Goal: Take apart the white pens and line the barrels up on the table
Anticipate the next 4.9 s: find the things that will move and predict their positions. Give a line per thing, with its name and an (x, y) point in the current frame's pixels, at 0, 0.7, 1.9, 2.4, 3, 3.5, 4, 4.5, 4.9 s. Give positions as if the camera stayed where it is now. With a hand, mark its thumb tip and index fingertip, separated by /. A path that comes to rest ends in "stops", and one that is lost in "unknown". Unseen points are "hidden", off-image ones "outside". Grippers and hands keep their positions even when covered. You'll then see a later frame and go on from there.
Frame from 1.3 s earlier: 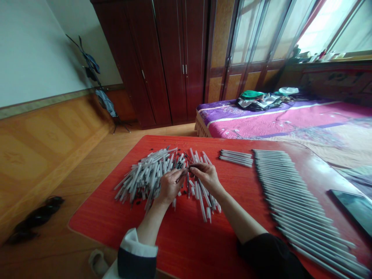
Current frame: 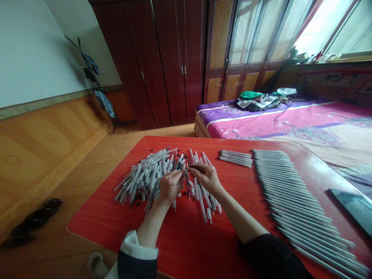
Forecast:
white pen with black tip: (181, 176) (181, 176) (181, 176) (181, 176) (163, 171) (164, 171) (161, 166) (175, 169) (176, 169)
left hand: (186, 175)/(187, 172) (186, 176)/(188, 173) (187, 176)/(188, 174) (187, 177)/(188, 173) (169, 166)/(169, 164) (171, 167)/(171, 165) (167, 165)/(168, 166) stops
right hand: (190, 169)/(188, 168) (191, 169)/(189, 169) (191, 170)/(189, 168) (190, 170)/(189, 169) (176, 197)/(176, 196) (175, 204)/(177, 201) (176, 203)/(177, 199) (190, 173)/(192, 173) (188, 174)/(188, 172)

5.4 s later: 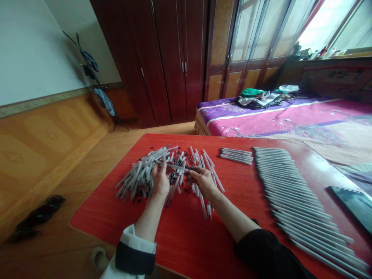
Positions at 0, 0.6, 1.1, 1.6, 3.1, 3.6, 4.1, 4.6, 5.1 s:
white pen with black tip: (177, 167) (178, 168) (178, 168) (193, 162) (236, 166) (237, 162) stops
thin pen refill: hidden hidden hidden hidden hidden hidden hidden (188, 173) (208, 159)
left hand: (166, 161)/(167, 162) (168, 162)/(170, 164) (170, 162)/(170, 164) (182, 167)/(182, 163) (180, 171)/(181, 168) (182, 171)/(182, 169) (182, 172)/(183, 169) (181, 171)/(183, 169) (193, 179)/(194, 179)
right hand: (189, 171)/(188, 170) (189, 171)/(187, 171) (188, 171)/(184, 172) (204, 166)/(201, 167) (217, 170)/(216, 170) (234, 163)/(231, 163) (191, 175)/(194, 177) (189, 175)/(190, 177) (208, 163)/(208, 166)

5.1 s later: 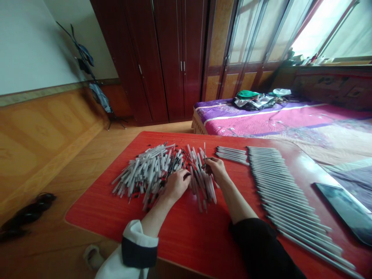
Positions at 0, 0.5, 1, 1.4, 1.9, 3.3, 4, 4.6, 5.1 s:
white pen with black tip: hidden (191, 166) (194, 161) (189, 165) (189, 166) (170, 164) (179, 164) (188, 169) (188, 171)
thin pen refill: (205, 156) (220, 154) (213, 151) (212, 151) (209, 150) hidden hidden hidden hidden
left hand: (190, 175)/(191, 175) (205, 174)/(196, 170) (194, 167)/(191, 166) (186, 172)/(186, 168) (186, 171)/(187, 168) (175, 163)/(174, 161) (182, 167)/(182, 164) (190, 173)/(190, 170) (190, 173)/(190, 170)
right hand: (205, 160)/(205, 163) (216, 158)/(215, 159) (209, 159)/(209, 161) (206, 157)/(207, 157) (202, 156)/(203, 156) (195, 193)/(195, 195) (194, 162)/(193, 164) (199, 161)/(196, 159) (198, 163)/(192, 162)

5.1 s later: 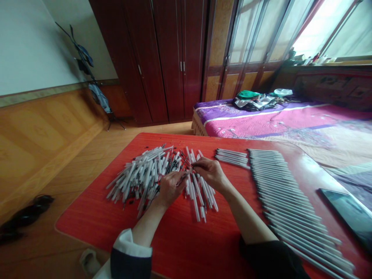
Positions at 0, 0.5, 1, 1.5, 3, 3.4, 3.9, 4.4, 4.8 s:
white pen with black tip: (184, 176) (184, 176) (183, 175) (183, 176) (183, 177) (183, 177) (182, 173) (181, 173) (173, 169)
left hand: (186, 178)/(187, 175) (186, 178)/(187, 175) (186, 178)/(187, 174) (186, 178)/(187, 175) (187, 179)/(187, 176) (187, 179)/(187, 175) (185, 176)/(185, 173) (185, 176)/(184, 173) (181, 172)/(180, 170)
right hand: (195, 168)/(189, 167) (193, 167)/(192, 171) (194, 166)/(191, 166) (194, 166)/(192, 168) (193, 166)/(191, 168) (193, 167)/(190, 168) (198, 178)/(195, 176) (203, 213)/(200, 211) (191, 200)/(192, 196)

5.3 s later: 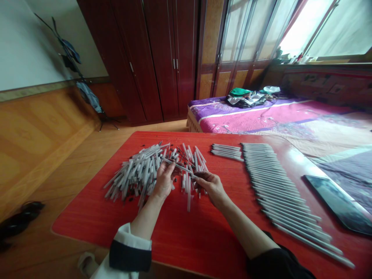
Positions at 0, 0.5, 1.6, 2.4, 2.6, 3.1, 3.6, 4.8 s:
white pen with black tip: (179, 167) (182, 167) (186, 169) (225, 159) stops
bunch of white pen barrels: (193, 167) (193, 167) (193, 167) (193, 166) (188, 169) (183, 172) (184, 175) (184, 175)
left hand: (176, 164)/(174, 162) (177, 164)/(175, 163) (184, 167)/(181, 166) (218, 189)/(215, 173) (205, 187)/(204, 172) (179, 182)/(184, 173) (166, 167)/(169, 164) (169, 168)/(171, 167)
right hand: (195, 178)/(194, 175) (197, 175)/(196, 173) (196, 175)/(192, 173) (233, 163)/(231, 164) (230, 163)/(227, 161) (203, 166)/(199, 162) (199, 165)/(196, 162) (194, 167)/(189, 165)

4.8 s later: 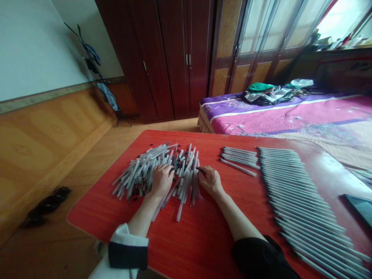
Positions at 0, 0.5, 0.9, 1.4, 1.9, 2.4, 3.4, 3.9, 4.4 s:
white pen barrel: hidden hidden hidden (191, 167) (187, 164) (150, 164) (166, 167) (180, 168) (183, 171)
thin pen refill: hidden hidden hidden hidden hidden hidden (181, 160) (197, 145) (191, 148)
left hand: (174, 171)/(176, 170) (178, 173)/(183, 169) (185, 176)/(189, 169) (186, 176)/(192, 174) (184, 167)/(183, 160) (153, 160)/(156, 160) (170, 166)/(170, 164) (180, 173)/(182, 171) (181, 173)/(183, 172)
right hand: (200, 172)/(195, 169) (201, 171)/(196, 168) (199, 172)/(195, 168) (199, 172)/(193, 166) (196, 170)/(193, 167) (183, 167)/(182, 167) (179, 163)/(182, 165) (190, 152)/(188, 155) (185, 157)/(183, 161)

